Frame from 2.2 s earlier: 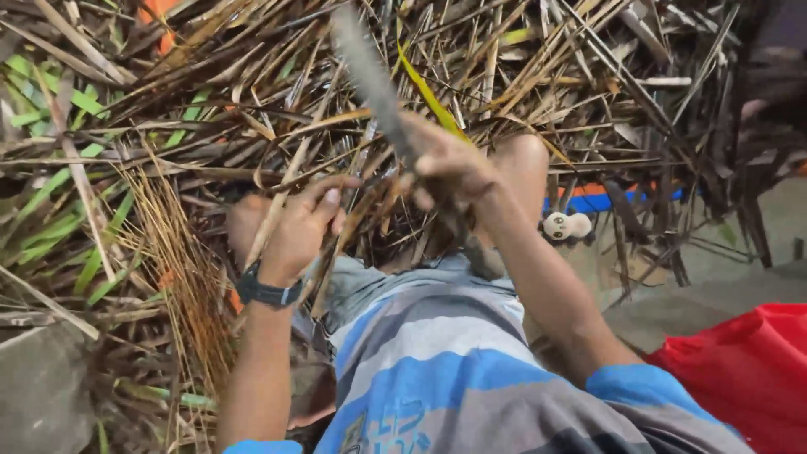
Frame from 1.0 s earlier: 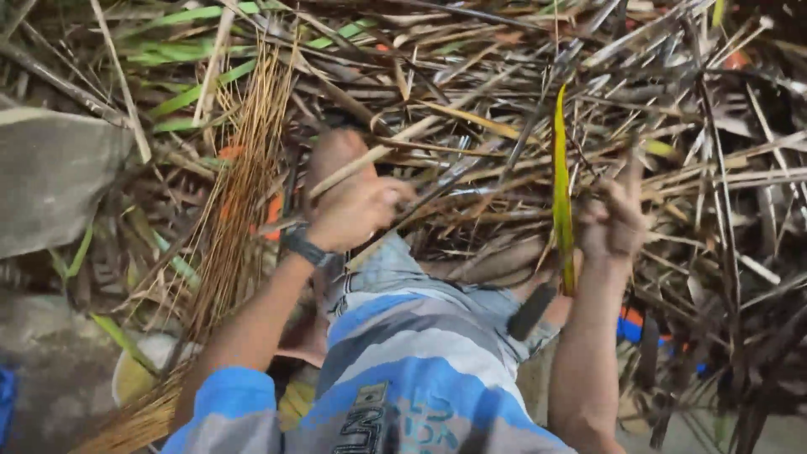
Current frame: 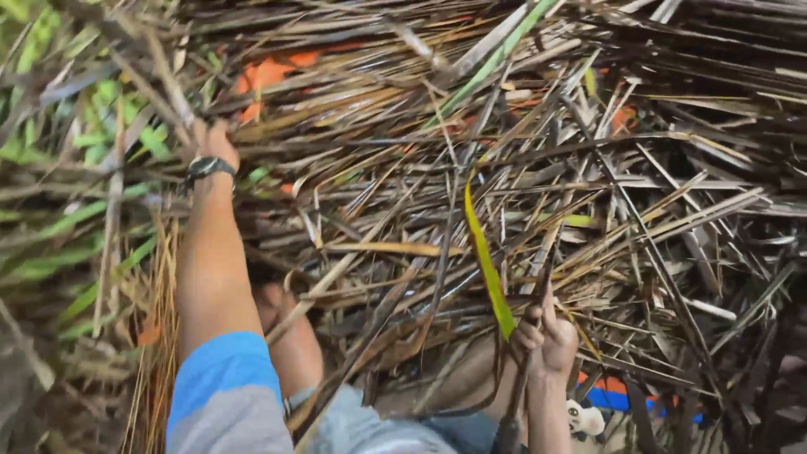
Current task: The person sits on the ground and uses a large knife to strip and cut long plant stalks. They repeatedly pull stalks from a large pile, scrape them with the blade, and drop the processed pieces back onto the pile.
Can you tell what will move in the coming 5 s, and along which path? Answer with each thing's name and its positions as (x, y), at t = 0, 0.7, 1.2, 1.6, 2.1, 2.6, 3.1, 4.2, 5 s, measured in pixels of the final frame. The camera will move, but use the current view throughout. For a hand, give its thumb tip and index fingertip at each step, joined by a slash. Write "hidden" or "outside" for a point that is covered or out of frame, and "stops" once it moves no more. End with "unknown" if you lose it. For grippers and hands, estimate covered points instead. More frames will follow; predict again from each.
large knife: (536, 322) (516, 358) (463, 434) (426, 450) (542, 408) (442, 424) (426, 414) (407, 450) (473, 354)
long tan palm leaf stalk: (158, 82) (341, 161) (534, 245) (535, 271) (689, 362) (600, 334) (615, 329) (628, 338) (570, 307)
right hand: (546, 314)/(546, 279) (539, 301)/(536, 282) (471, 416)/(456, 395) (418, 435)/(412, 374) (548, 375)/(548, 374) (443, 431)/(442, 380) (431, 426)/(419, 363) outside/(393, 385) (474, 358)/(479, 304)

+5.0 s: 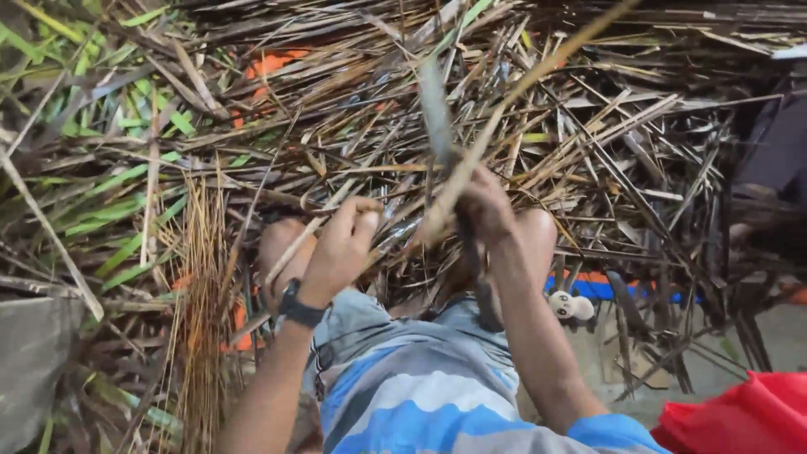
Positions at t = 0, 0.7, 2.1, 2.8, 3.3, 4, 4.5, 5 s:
large knife: (458, 192) (447, 199) (404, 226) (476, 186) (441, 212) (425, 222) (420, 218) (455, 212)
long tan palm leaf stalk: (511, 101) (500, 133) (441, 123) (493, 131) (483, 138) (477, 139) (450, 135) (499, 150)
left hand: (369, 216)/(380, 214) (386, 214)/(395, 211) (381, 233)/(369, 240) (378, 237)/(381, 252) (374, 233)/(383, 241) (367, 241)/(375, 250) (373, 246)/(381, 254) (360, 259)/(369, 272)
right hand: (458, 189)/(455, 151) (445, 205)/(437, 160) (413, 233)/(395, 191) (469, 173)/(464, 140) (443, 210)/(429, 176) (436, 226)/(422, 187) (436, 224)/(418, 183) (461, 211)/(452, 179)

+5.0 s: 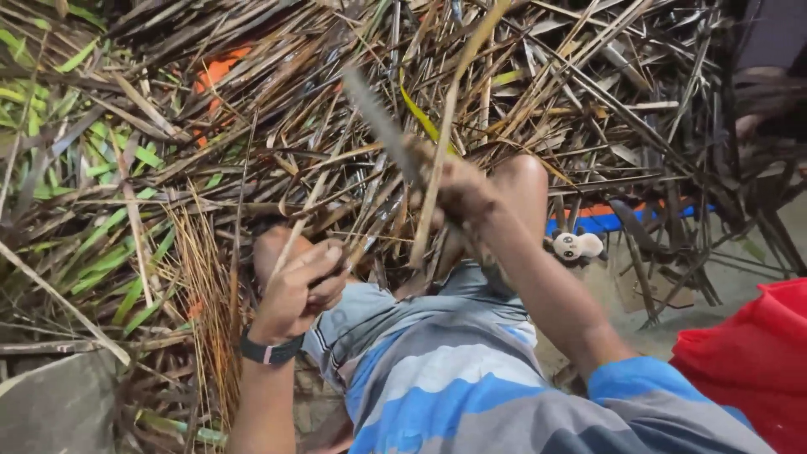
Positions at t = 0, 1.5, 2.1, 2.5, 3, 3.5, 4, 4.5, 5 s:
large knife: (422, 179) (479, 133) (406, 203) (439, 173) (421, 180) (478, 128) (458, 150) (437, 161) (460, 150)
long tan palm leaf stalk: (451, 101) (483, 90) (466, 116) (456, 123) (446, 128) (479, 93) (465, 113) (430, 125) (451, 115)
left hand: (336, 252)/(347, 262) (321, 243)/(331, 228) (346, 227)/(351, 213) (345, 227)/(356, 220) (353, 225)/(370, 225) (327, 261)/(344, 261) (321, 277)/(337, 279) (371, 214)/(384, 220) (381, 180)/(390, 179)
right hand: (427, 178)/(412, 144) (478, 125)/(475, 79) (413, 200)/(390, 157) (436, 172)/(421, 127) (425, 186)/(404, 139) (473, 126)/(470, 75) (454, 147)/(436, 104) (437, 155)/(420, 115) (455, 144)/(446, 96)

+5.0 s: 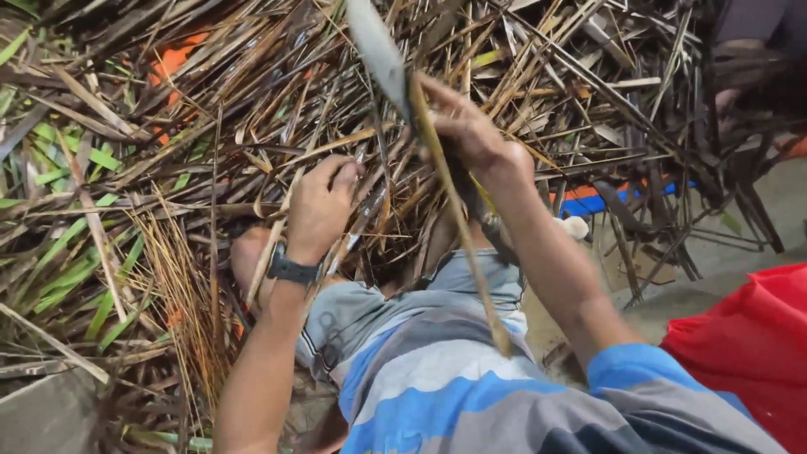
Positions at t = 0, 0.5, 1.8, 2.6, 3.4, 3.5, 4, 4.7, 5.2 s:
large knife: (429, 132) (521, 71) (401, 187) (456, 159) (435, 185) (437, 181) (421, 175) (395, 184) (447, 143)
long tan palm leaf stalk: (416, 95) (464, 130) (374, 186) (371, 118) (381, 156) (390, 132) (381, 186) (370, 174) (357, 162)
left hand: (347, 169)/(357, 167) (258, 241)/(274, 240) (340, 199)/(349, 185) (115, 214)/(137, 206) (288, 254)/(292, 245) (283, 256)/(287, 245) (318, 266)/(328, 258) (369, 173)/(379, 176) (318, 182)/(334, 190)
right hand: (422, 127)/(410, 74) (515, 2)/outside (400, 180)/(378, 142) (445, 140)/(441, 98) (430, 175)/(405, 138) (429, 168)/(405, 132) (417, 160)/(408, 146) (391, 180)/(380, 155) (434, 122)/(428, 89)

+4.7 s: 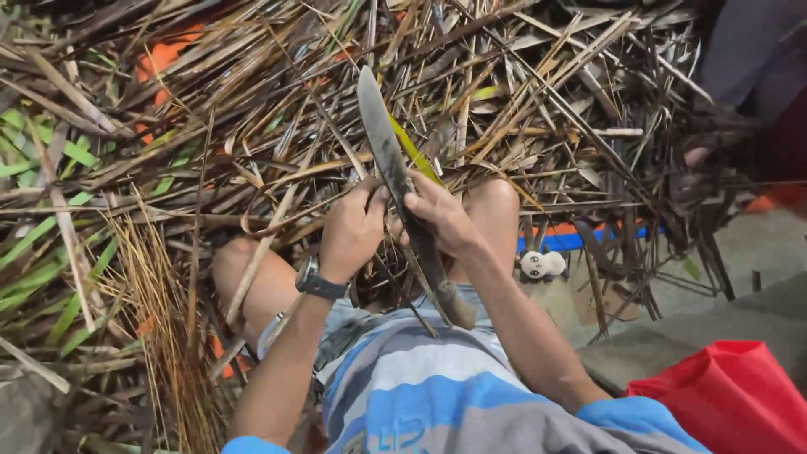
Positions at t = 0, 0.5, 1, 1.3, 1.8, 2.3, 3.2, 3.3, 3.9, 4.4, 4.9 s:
large knife: (406, 202) (461, 165) (395, 207) (433, 178) (386, 218) (469, 174) (464, 177) (460, 177) (449, 202) stops
long tan palm leaf stalk: (382, 189) (370, 176) (349, 181) (357, 179) (331, 195) (193, 212) hidden hidden hidden hidden hidden
long dark brown palm leaf stalk: hidden hidden hidden hidden hidden hidden hidden hidden (270, 145) (237, 90) (92, 35)
left hand: (383, 190)/(391, 192) (328, 193)/(343, 202) (339, 186)/(354, 184) (324, 193)/(340, 188) (332, 200)/(341, 202) (197, 255)/(200, 242) (189, 105)/(178, 97) (189, 108)/(183, 98) (266, 199)/(265, 192) (231, 155)/(250, 161) (135, 156)/(164, 150)
right hand: (403, 197)/(392, 170) (452, 143)/(447, 107) (386, 200)/(367, 141) (417, 158)/(411, 102) (374, 209)/(355, 153) (463, 128)/(455, 100) (472, 149)/(451, 139) (468, 148)/(455, 134) (448, 144)/(443, 125) stops

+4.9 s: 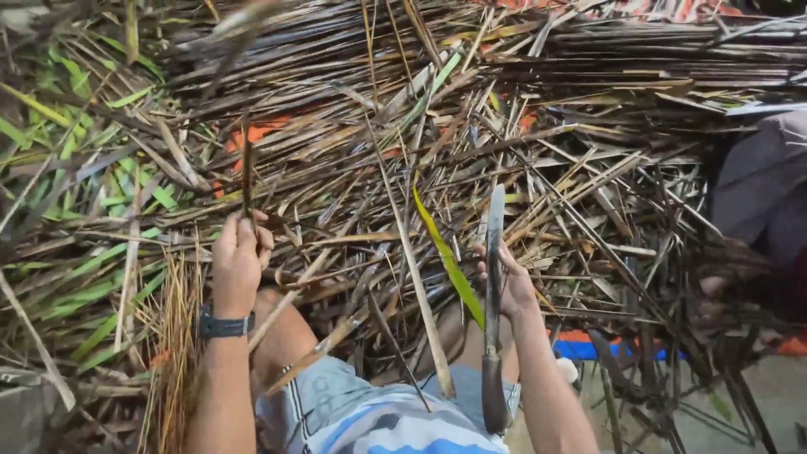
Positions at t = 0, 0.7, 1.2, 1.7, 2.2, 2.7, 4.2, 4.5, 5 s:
large knife: (493, 305) (467, 289) (408, 278) (405, 278) (400, 275) (421, 266) (445, 242) (429, 253) (406, 268)
long dark brown palm leaf stalk: (247, 132) (377, 139) (447, 156) (441, 168) (393, 169) (321, 106) (464, 177) (471, 178) (456, 174)
left hand: (244, 222)/(267, 221) (343, 234)/(359, 232) (385, 259)/(385, 259) (374, 260)/(392, 251) (370, 255)/(384, 243) (313, 194)/(324, 208) (362, 237)/(368, 254) (381, 236)/(387, 242) (382, 243)/(385, 239)
right hand: (498, 251)/(494, 233) (456, 250)/(447, 227) (396, 266)/(379, 218) (401, 271)/(382, 229) (398, 267)/(384, 226) (412, 253)/(401, 217) (439, 223)/(436, 183) (428, 243)/(419, 204) (411, 267)/(398, 222)

